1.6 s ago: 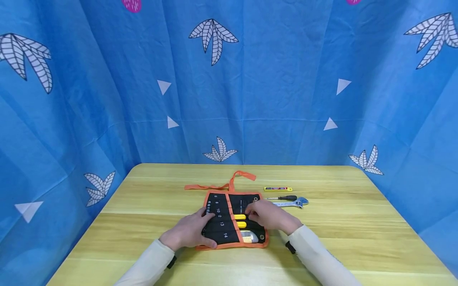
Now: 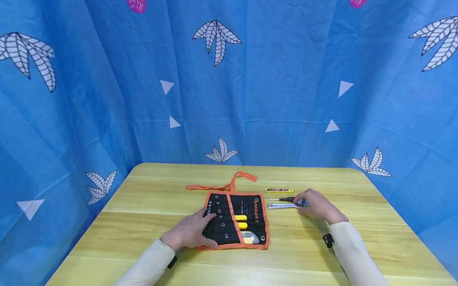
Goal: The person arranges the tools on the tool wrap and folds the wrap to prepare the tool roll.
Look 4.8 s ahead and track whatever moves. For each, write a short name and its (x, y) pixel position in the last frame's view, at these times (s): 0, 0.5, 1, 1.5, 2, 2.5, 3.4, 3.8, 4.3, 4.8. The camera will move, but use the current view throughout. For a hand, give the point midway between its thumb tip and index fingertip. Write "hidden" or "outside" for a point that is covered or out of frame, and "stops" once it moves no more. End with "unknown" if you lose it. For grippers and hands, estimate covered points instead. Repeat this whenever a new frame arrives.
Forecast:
silver adjustable wrench: (288, 205) (287, 208) (287, 211) (287, 212) (286, 210) (286, 206) (274, 204) (264, 207) (258, 211) (255, 212)
right hand: (296, 207) (298, 209) (301, 213) (299, 213) (298, 210) (298, 206) (286, 204) (278, 205) (273, 208) (269, 211)

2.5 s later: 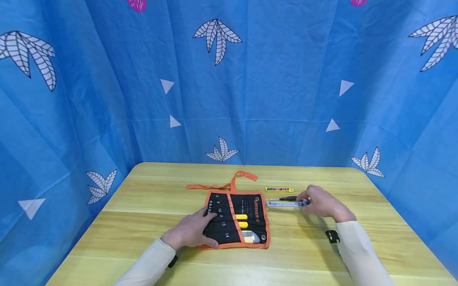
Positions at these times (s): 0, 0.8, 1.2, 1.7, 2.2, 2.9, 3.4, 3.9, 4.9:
silver adjustable wrench: (288, 204) (276, 202) (266, 205) (260, 210) (257, 210) (255, 210) (253, 209) (255, 209) (251, 209)
right hand: (299, 205) (286, 203) (278, 204) (274, 207) (269, 210) (266, 210) (270, 209) (273, 210) (268, 210)

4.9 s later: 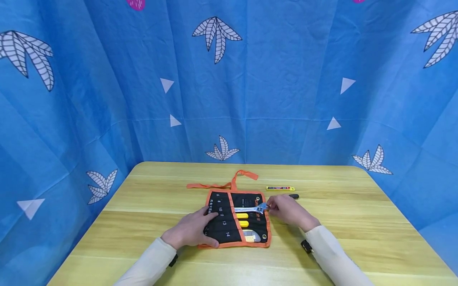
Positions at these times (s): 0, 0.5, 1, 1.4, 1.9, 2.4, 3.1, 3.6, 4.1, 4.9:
silver adjustable wrench: (252, 209) (250, 209) (249, 210) (249, 210) (249, 210) (248, 210) (246, 209) (246, 210) (245, 209) (241, 208)
right hand: (269, 208) (265, 207) (262, 208) (262, 208) (261, 208) (260, 208) (256, 208) (255, 208) (254, 208) (246, 207)

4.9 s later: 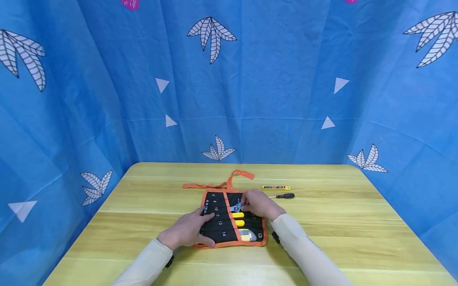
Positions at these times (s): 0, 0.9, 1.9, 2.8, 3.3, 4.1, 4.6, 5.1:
black-handled screwdriver: (281, 196) (281, 196) (281, 196) (274, 195) (271, 196) (262, 192) (252, 197) (247, 195)
right hand: (242, 207) (244, 207) (274, 193) (288, 197) (285, 198) (277, 194) (265, 197) (259, 196)

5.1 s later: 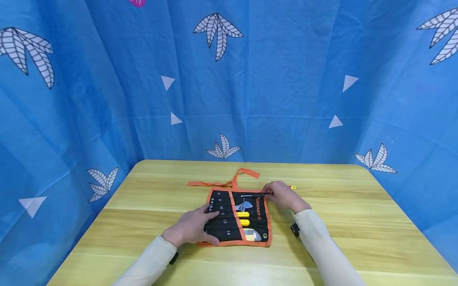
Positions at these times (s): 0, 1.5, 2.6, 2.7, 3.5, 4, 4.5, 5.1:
black-handled screwdriver: (257, 195) (244, 193) (250, 198) (249, 199) (244, 200) stops
right hand: (264, 195) (248, 193) (257, 198) (256, 198) (249, 197) (246, 198) (248, 197) (250, 198)

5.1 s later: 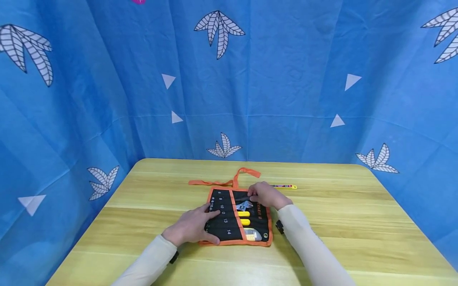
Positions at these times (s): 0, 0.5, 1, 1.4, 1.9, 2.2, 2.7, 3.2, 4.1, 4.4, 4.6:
right hand: (250, 197) (248, 199) (246, 199) (244, 199) (243, 200) (241, 199) (241, 200) (239, 200) (259, 194) (272, 189) (281, 186)

